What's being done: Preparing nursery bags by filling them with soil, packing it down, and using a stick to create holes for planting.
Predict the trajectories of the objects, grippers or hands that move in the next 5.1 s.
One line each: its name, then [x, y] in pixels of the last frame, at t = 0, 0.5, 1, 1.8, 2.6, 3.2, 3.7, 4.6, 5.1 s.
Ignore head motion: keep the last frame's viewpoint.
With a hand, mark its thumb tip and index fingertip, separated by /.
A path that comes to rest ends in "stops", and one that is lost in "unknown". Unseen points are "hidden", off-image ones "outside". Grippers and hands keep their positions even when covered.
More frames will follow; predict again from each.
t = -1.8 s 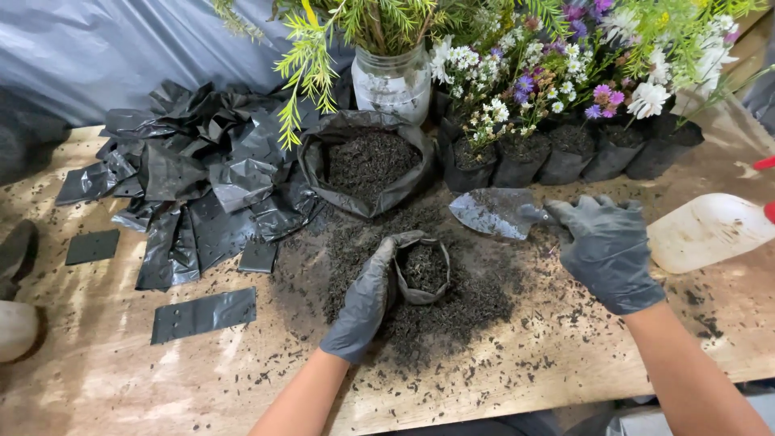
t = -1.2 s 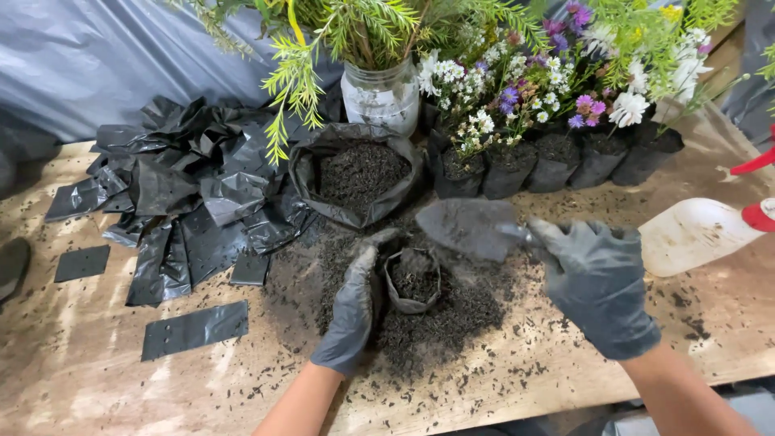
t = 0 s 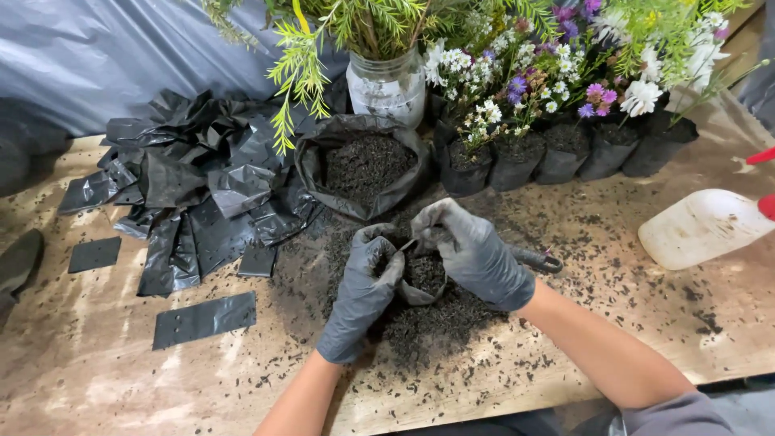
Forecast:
thin wooden stick: [414, 241] [411, 241] [426, 233] [424, 255] [424, 240] [414, 240] [424, 244] [439, 268] [436, 268]
left hand: [393, 241]/[395, 244] [396, 248]/[394, 245] [382, 236]/[386, 247] [386, 223]/[404, 228] [398, 242]/[407, 235] [383, 239]/[404, 229] [397, 229]/[410, 229] [405, 239]/[408, 232] [390, 244]/[408, 234]
right hand: [427, 227]/[423, 226] [431, 244]/[432, 246] [431, 215]/[431, 218] [418, 249]/[420, 254] [436, 244]/[437, 245] [415, 233]/[416, 235] [437, 250]/[434, 252] [454, 253]/[456, 252] [455, 260]/[451, 253]

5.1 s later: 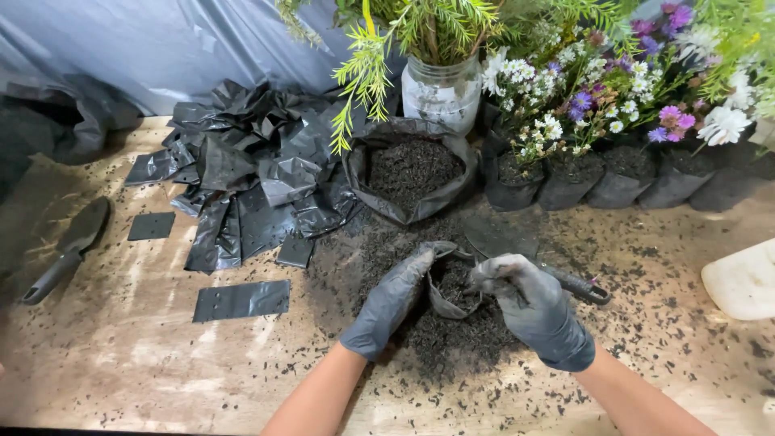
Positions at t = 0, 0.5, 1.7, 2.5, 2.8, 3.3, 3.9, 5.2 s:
thin wooden stick: [473, 285] [476, 275] [471, 261] [477, 257] [481, 255] [502, 258] [489, 268] [485, 259]
left hand: [429, 255]/[448, 245] [431, 250]/[448, 244] [434, 243]/[445, 247] [315, 224]/[332, 183] [441, 220]/[451, 217] [422, 242]/[448, 238] [420, 245]/[455, 243] [454, 268]/[460, 248]
right hand: [494, 279]/[492, 272] [496, 263]/[497, 263] [498, 243]/[501, 245] [644, 240]/[520, 201] [466, 265]/[468, 230] [465, 261]/[469, 261] [465, 269]/[464, 266] [490, 268]/[491, 269]

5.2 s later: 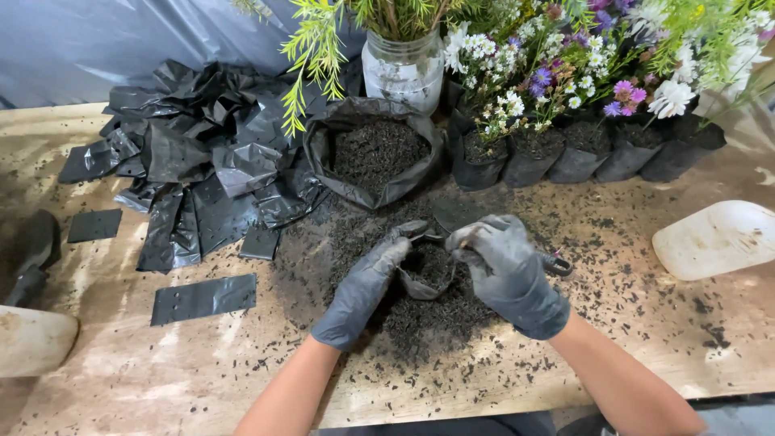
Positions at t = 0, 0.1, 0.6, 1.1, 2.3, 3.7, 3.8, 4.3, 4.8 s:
black-handled metal trowel: [545, 259] [545, 259] [545, 259] [545, 259] [535, 263] [534, 240] [531, 237] [485, 220] [513, 226]
thin wooden stick: [451, 240] [451, 239] [477, 238] hidden [552, 227] [552, 227] [552, 227] [552, 227] hidden
left hand: [420, 251]/[426, 230] [415, 264]/[415, 233] [414, 259]/[423, 236] [446, 283]/[449, 272] [386, 237]/[417, 226] [379, 224]/[410, 207] [372, 224]/[399, 209] [375, 226]/[407, 206] [362, 231]/[394, 209]
right hand: [456, 247]/[458, 249] [456, 244]/[455, 245] [468, 236]/[470, 239] [548, 206]/[533, 204] [567, 278]/[548, 251] [566, 257]/[558, 231] [571, 250]/[562, 219] [521, 239]/[512, 219] [559, 236]/[550, 208]

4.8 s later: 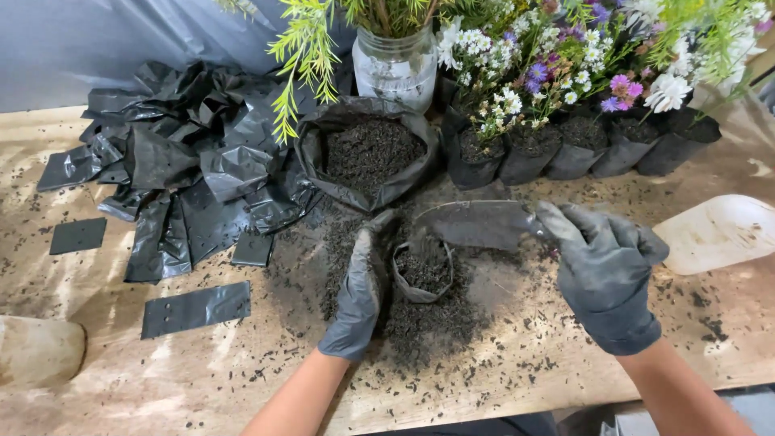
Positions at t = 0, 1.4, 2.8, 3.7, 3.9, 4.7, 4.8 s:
black-handled metal trowel: [515, 225] [549, 287] stops
thin wooden stick: hidden [449, 241] [469, 238] [439, 229] [442, 252] [462, 227] [471, 215]
left hand: [361, 235]/[392, 210] [400, 231]/[427, 254] [421, 277]/[411, 269] [401, 275]/[402, 261] [408, 275]/[408, 263] [396, 211]/[409, 221] [398, 212]/[416, 223]
right hand: [560, 234]/[551, 205] [433, 239]/[437, 242] [452, 248]/[451, 241] [430, 230]/[430, 221] [427, 252]/[429, 246] [450, 227]/[451, 220] [449, 222]/[449, 214]

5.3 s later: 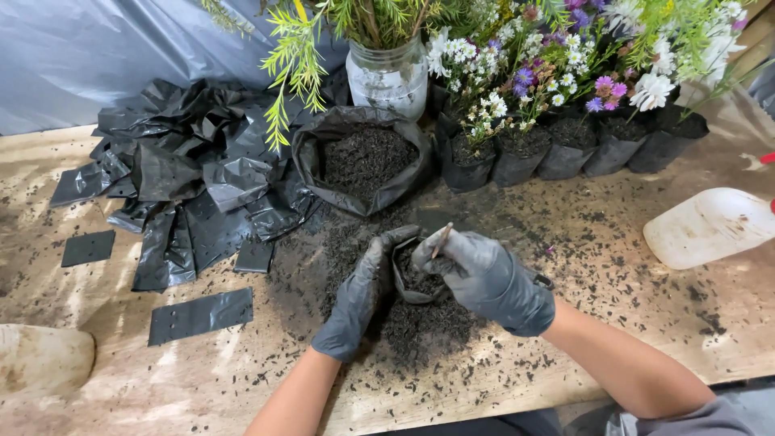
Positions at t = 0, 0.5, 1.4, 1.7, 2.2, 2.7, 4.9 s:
black-handled metal trowel: [540, 280] [540, 280] [540, 280] [540, 280] [540, 280] [490, 220] [527, 216]
thin wooden stick: [441, 242] [456, 217] [459, 216] [444, 206] hidden hidden [564, 263]
left hand: [388, 227]/[407, 222] [392, 227]/[411, 222] [379, 227]/[402, 224] [371, 228]/[399, 222] [347, 212]/[343, 211] [366, 220]/[357, 220] [371, 241]/[392, 223]
right hand: [419, 259]/[417, 248] [438, 236]/[439, 223] [432, 248]/[427, 235] [435, 219]/[423, 199] [527, 238]/[518, 212] [520, 241]/[511, 215] [568, 207]/[557, 189]

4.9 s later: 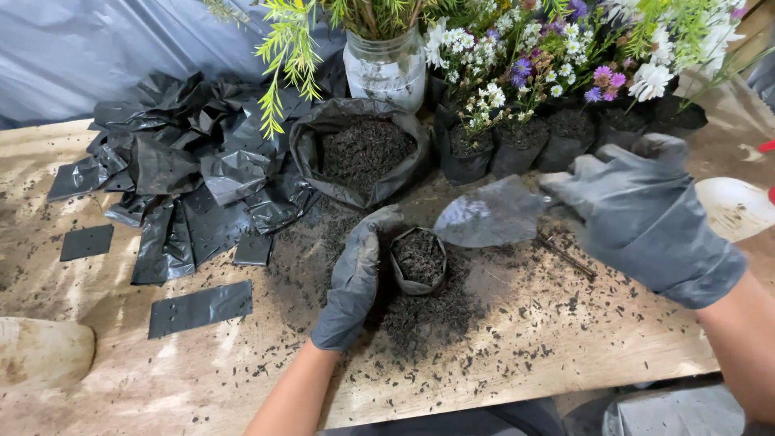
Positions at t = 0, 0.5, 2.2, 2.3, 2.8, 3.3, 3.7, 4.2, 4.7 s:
black-handled metal trowel: [527, 207] [530, 240] [468, 239] stops
small black nursery bag of soil: [418, 260] [416, 261] [420, 247] [422, 242] stops
thin wooden stick: [564, 256] hidden hidden [512, 174] [482, 183] [479, 209] [517, 175] [457, 188] [482, 215]
left hand: [371, 235]/[392, 216] [391, 225]/[403, 219] [436, 290]/[412, 219] [438, 285]/[414, 216] [440, 287]/[420, 238] [442, 281]/[421, 232] [441, 281]/[421, 231] [441, 285]/[420, 234] [447, 282]/[424, 230]
right hand: [568, 199]/[558, 182] [548, 242]/[536, 225] [526, 220]/[530, 205] [516, 203]/[524, 189] [446, 200]/[448, 196] [442, 227]/[445, 224] [461, 191]/[467, 188] [424, 210]/[423, 202] [462, 225]/[461, 220]

